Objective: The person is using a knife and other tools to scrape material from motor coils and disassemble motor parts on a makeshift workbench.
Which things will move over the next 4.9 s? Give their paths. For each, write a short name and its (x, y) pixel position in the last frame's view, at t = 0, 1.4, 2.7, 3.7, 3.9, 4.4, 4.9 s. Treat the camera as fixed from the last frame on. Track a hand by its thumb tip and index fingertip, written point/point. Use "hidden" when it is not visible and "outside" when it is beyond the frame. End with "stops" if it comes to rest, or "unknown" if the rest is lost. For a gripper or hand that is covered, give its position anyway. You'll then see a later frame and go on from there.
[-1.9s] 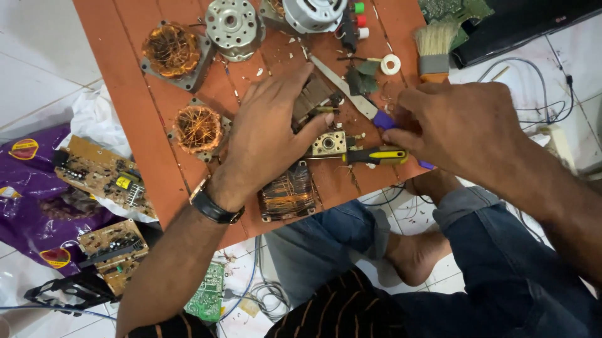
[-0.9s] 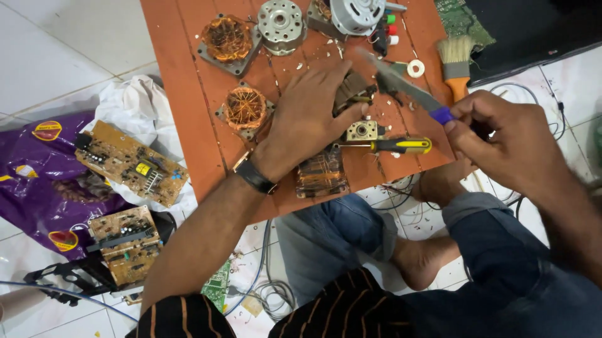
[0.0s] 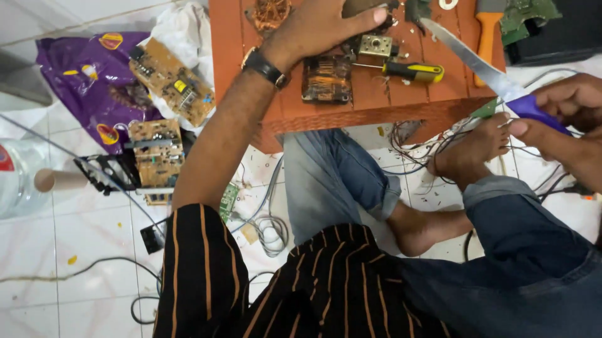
knife with purple handle: (503, 86) hidden (483, 73) (472, 22) (477, 16) outside outside
metal motor rotor with shaft: hidden (294, 189) (267, 46) outside outside outside outside
left hand: (376, 19)/(359, 13) (298, 192)/(299, 183) (279, 57)/(271, 30) outside outside outside outside
right hand: (518, 131)/(531, 107) (421, 146)/(486, 122) (512, 119)/(515, 100) (493, 106)/(494, 75) (496, 105)/(499, 70) (503, 94)/(509, 47) (470, 105)/(476, 62)

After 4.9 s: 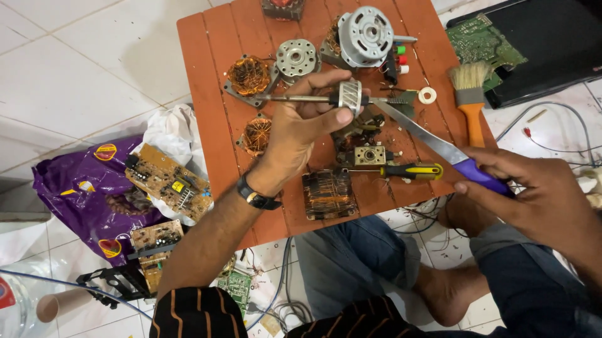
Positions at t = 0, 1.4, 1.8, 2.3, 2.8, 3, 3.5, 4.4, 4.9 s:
knife with purple handle: (451, 153) (441, 147) (422, 154) stops
metal motor rotor with shaft: (349, 98) (343, 104) (341, 109) (328, 121) (340, 152) (343, 159) (341, 161) (344, 181) (353, 204)
small dark green sandpaper piece: (402, 103) (402, 103) (402, 106) (418, 110) (363, 168) (361, 171) (360, 173) (379, 151) (394, 163)
left hand: (347, 119)/(344, 74) (338, 107)/(339, 79) (338, 110)/(339, 83) (328, 103)/(335, 95) (341, 120)/(351, 139) (343, 124)/(353, 144) (343, 126)/(356, 148) (366, 156)/(358, 165) (376, 185)/(373, 189)
right hand: (468, 200)/(465, 157) (447, 163)/(447, 153) (418, 117)/(421, 92) (427, 121)/(433, 121) (376, 171)/(372, 175) (368, 184)/(366, 180) (372, 185)/(367, 176) (391, 165)/(391, 135) (409, 172)/(411, 149)

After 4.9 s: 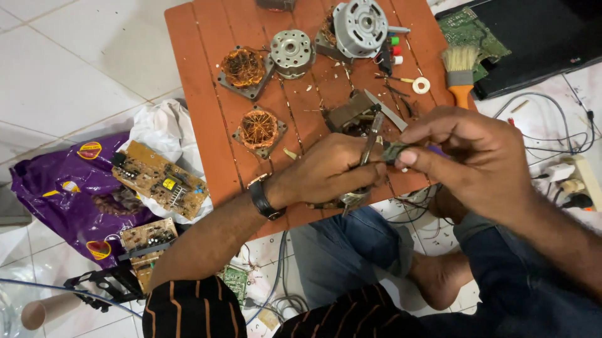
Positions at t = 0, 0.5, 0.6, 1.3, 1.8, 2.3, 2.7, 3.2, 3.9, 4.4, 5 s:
metal motor rotor with shaft: (355, 192) (359, 193) (361, 194) (355, 192) (353, 191) (350, 191) (352, 192) (349, 191) (348, 190) (326, 155) (393, 148)
small dark green sandpaper piece: (393, 152) (379, 143) (389, 128) (384, 125) (373, 141) (367, 152) (382, 129) (372, 144) (431, 102) (431, 134) (470, 134)
left hand: (377, 173)/(374, 178) (381, 172)/(373, 176) (381, 172)/(369, 177) (374, 171)/(363, 173) (372, 171)/(360, 172) (370, 172)/(358, 171) (368, 172)/(359, 173) (368, 173)/(357, 171) (372, 166)/(354, 176) (335, 112)/(343, 143) (402, 171)/(406, 144)
right hand: (409, 160)/(411, 137) (391, 149)/(398, 140) (396, 139)/(404, 134) (389, 136)/(399, 139) (389, 140)/(394, 143) (383, 151)/(389, 156) (387, 140)/(395, 137) (389, 144)/(389, 145) (441, 106)/(452, 98) (436, 140)/(436, 120) (456, 139)/(458, 119)

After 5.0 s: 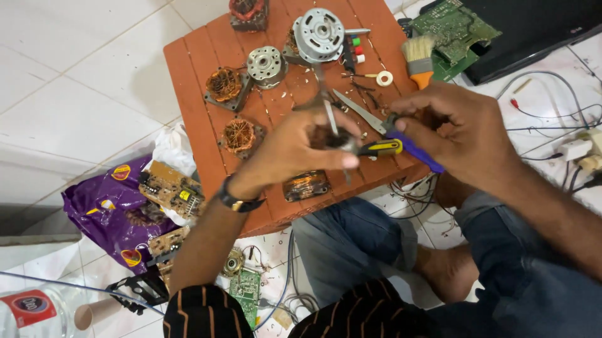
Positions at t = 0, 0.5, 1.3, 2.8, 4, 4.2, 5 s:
metal motor rotor with shaft: (340, 144) (350, 155) (351, 161) (350, 165) (351, 165) (349, 168) (350, 171)
small dark green sandpaper piece: (391, 123) (385, 143) (374, 118) (363, 135) (384, 119) (382, 124) (369, 141)
left hand: (348, 163)/(353, 139) (364, 163)/(360, 153) (364, 169)/(355, 157) (361, 172)/(360, 152) (367, 172)/(362, 155) (365, 172)/(360, 158) (357, 176)/(360, 160)
right hand: (401, 129)/(399, 111) (400, 149)/(395, 132) (390, 128)/(397, 116) (375, 142)/(383, 138) (390, 132)/(407, 124) (387, 133)/(397, 131) (378, 146)/(386, 141)

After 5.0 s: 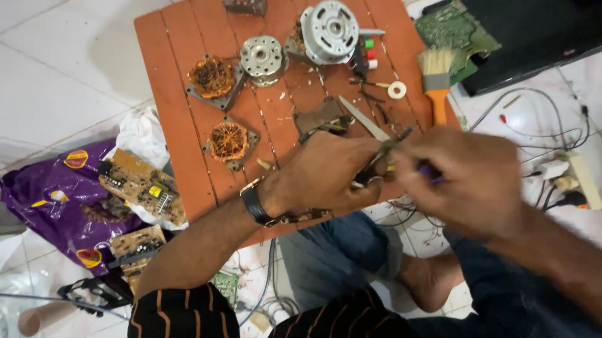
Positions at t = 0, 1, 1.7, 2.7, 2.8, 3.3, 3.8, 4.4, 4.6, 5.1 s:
small dark green sandpaper piece: (388, 148) (395, 148) (395, 150) (406, 142) (398, 150) (416, 137) (401, 158) (403, 149) (433, 143) (387, 156)
left hand: (371, 185)/(375, 167) (366, 185)/(373, 171) (368, 187)/(373, 176) (370, 183)/(372, 170) (370, 184)/(372, 172) (375, 188)/(368, 177) (375, 189)/(374, 178) (374, 185)/(370, 173) (370, 179)/(368, 168) (374, 183)/(375, 168)
right hand: (398, 154)/(409, 150) (408, 157)/(418, 150) (402, 162)/(414, 157) (412, 160)/(421, 152) (408, 164)/(411, 158) (425, 153)/(439, 144) (416, 174)/(426, 160) (420, 161)/(427, 153) (442, 154)/(457, 148) (401, 167)/(409, 158)

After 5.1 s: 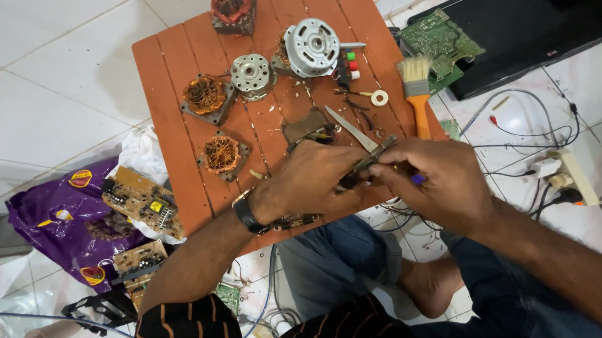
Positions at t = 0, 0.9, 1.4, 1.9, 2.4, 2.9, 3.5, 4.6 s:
metal motor rotor with shaft: (346, 181) (355, 180) (354, 176) (342, 175) (329, 159) (285, 111) (299, 102) (312, 92)
small dark green sandpaper piece: (366, 164) (381, 151) (379, 144) (389, 137) (399, 129) (382, 143) (376, 150) (384, 150)
left hand: (356, 190)/(357, 176) (364, 191)/(358, 180) (362, 185)/(358, 174) (366, 185)/(367, 165) (333, 123)/(345, 151) (257, 54)/(307, 76) (292, 77)/(311, 66) (325, 114)/(327, 73)
right hand: (380, 174)/(386, 165) (391, 155)/(405, 155) (385, 147)/(395, 163) (451, 88)/(465, 83) (403, 141)/(406, 113) (392, 149)/(391, 134) (385, 156)/(382, 144) (396, 160)/(388, 140)

